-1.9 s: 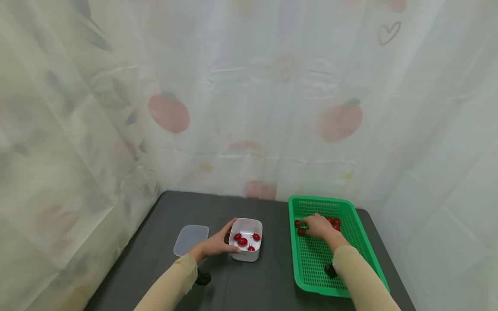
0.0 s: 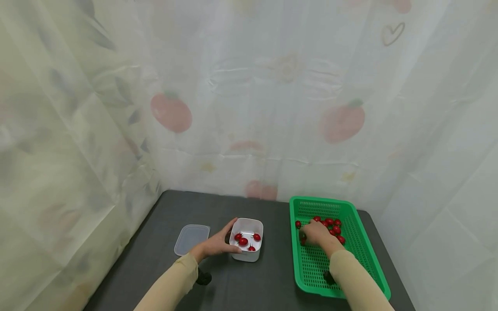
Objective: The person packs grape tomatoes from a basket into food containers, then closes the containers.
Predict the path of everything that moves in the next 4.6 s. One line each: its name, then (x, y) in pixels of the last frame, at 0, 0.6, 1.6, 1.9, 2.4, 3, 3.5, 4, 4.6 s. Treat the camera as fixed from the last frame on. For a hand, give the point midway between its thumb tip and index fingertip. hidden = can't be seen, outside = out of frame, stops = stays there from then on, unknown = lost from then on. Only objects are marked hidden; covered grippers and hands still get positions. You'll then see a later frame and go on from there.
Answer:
red grape tomato: (303, 237) (309, 227) (283, 218) (272, 221) (261, 226) (254, 229) (252, 234) (254, 241) (254, 241)
right hand: (298, 243) (304, 228) (277, 220) (265, 223) (255, 227) (247, 230) (246, 235) (246, 235) (260, 223)

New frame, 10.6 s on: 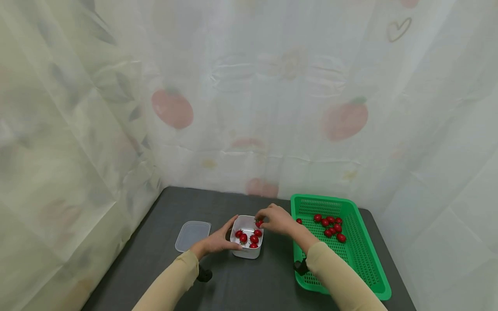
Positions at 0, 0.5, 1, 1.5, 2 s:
red grape tomato: (259, 224) (251, 228) (243, 242) stops
right hand: (252, 225) (245, 229) (242, 232) (256, 223) (293, 219)

